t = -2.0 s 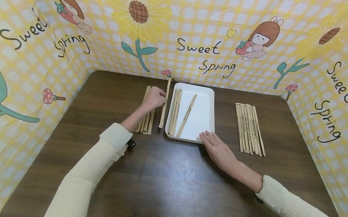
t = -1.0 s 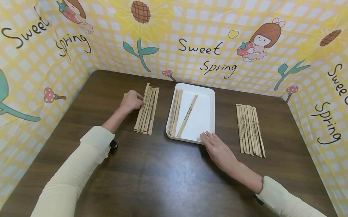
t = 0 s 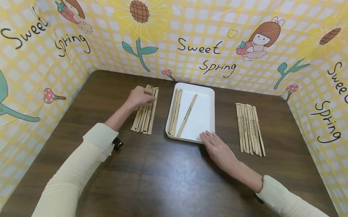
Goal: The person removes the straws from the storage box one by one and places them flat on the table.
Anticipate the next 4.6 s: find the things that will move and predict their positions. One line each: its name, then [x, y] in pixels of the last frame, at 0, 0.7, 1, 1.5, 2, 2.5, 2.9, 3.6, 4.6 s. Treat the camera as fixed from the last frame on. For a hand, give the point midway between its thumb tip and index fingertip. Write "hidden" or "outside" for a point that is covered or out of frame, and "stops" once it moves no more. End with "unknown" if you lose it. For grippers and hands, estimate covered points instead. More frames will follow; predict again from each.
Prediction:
paper-wrapped straw: [187, 115] [187, 115] [187, 115] [187, 115] [188, 115] [186, 113] [177, 106] [147, 104] [138, 107]
left hand: [149, 97] [174, 102] [179, 106] [180, 110] [179, 112] [177, 110] [170, 102] [144, 99] [135, 101]

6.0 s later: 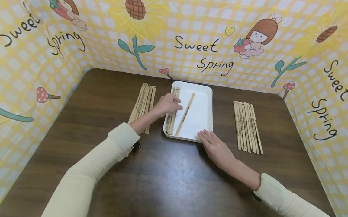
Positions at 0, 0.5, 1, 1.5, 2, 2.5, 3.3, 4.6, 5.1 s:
paper-wrapped straw: [185, 114] [185, 114] [186, 114] [185, 114] [180, 107] [167, 103] [138, 103] [134, 105] hidden
left hand: [176, 105] [180, 109] [178, 113] [177, 112] [174, 105] [162, 99] [136, 97] [131, 99] [151, 97]

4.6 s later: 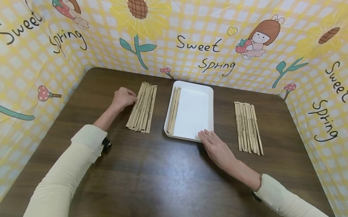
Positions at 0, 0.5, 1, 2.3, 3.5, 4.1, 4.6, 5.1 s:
paper-wrapped straw: hidden hidden hidden [177, 111] [182, 113] [183, 113] [182, 112] [179, 104]
paper-wrapped straw: hidden hidden hidden [179, 111] [186, 113] stops
left hand: [132, 98] [153, 97] [171, 105] [179, 105] [177, 111] [177, 112] [176, 110] [172, 102]

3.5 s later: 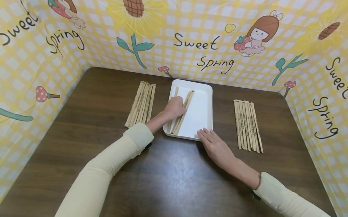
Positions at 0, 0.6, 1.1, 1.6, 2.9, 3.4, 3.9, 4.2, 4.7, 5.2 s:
paper-wrapped straw: [181, 112] [182, 112] [181, 111] [177, 103] [147, 105] [146, 106] hidden hidden hidden hidden
left hand: [175, 110] [175, 111] [174, 109] [171, 101] [143, 102] [142, 103] [158, 100] [170, 101] [180, 107] [180, 111]

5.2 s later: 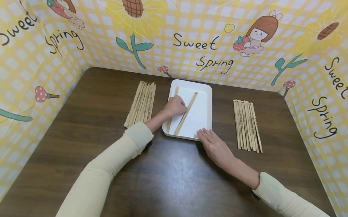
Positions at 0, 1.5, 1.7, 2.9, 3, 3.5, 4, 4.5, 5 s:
paper-wrapped straw: [186, 113] [173, 102] [162, 101] [144, 103] [144, 104] [144, 104] hidden hidden hidden
left hand: [180, 111] [167, 99] [158, 99] [138, 101] [137, 101] [138, 100] [161, 98] [178, 106] [181, 109]

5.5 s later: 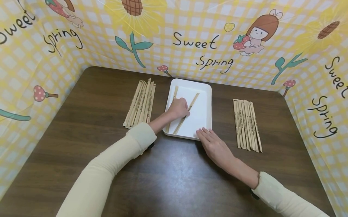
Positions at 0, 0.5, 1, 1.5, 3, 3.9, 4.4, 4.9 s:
paper-wrapped straw: [186, 113] [185, 113] [178, 101] [155, 97] [137, 104] hidden hidden hidden
left hand: [180, 113] [179, 112] [172, 102] [149, 97] [134, 100] [169, 101] [174, 103] [175, 108]

